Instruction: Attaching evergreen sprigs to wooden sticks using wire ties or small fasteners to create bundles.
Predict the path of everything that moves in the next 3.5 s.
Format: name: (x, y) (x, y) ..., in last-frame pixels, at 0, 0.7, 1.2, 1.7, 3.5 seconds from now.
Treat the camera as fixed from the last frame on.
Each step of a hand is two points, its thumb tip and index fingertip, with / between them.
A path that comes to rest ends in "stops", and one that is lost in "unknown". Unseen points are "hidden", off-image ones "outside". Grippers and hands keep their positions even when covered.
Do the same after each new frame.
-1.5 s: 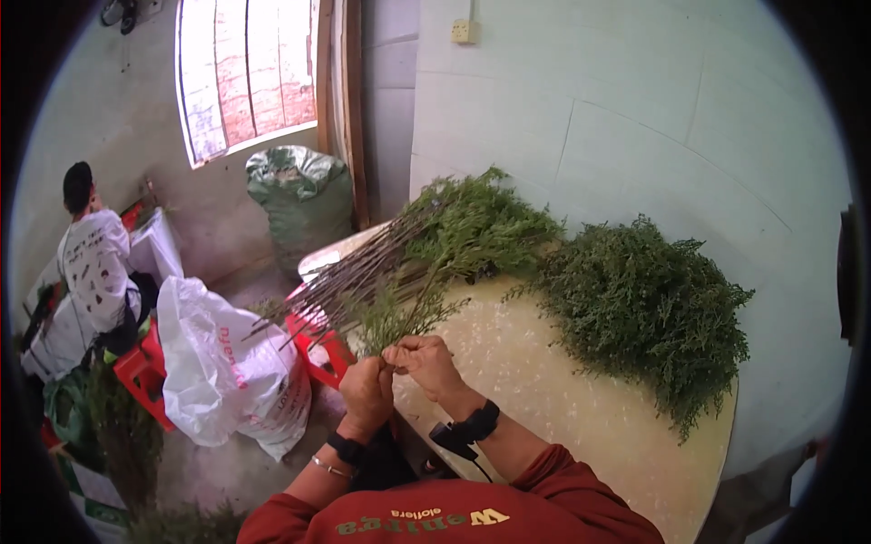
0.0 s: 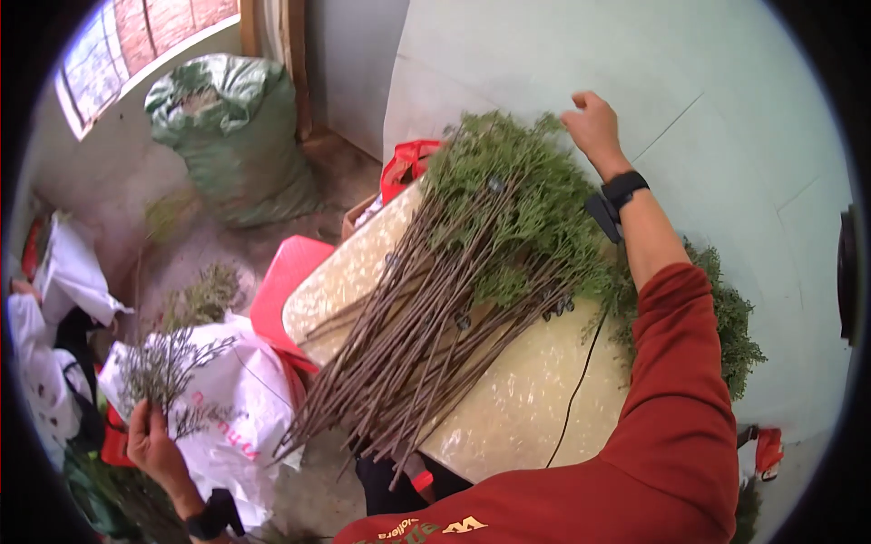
small evergreen sprig: (163, 367) (116, 274) (181, 394) (204, 404) (204, 285)
left hand: (148, 407)/(143, 396) (88, 325)/(89, 316) (168, 423)/(164, 422) (193, 436)/(189, 431) (149, 296)/(150, 279)

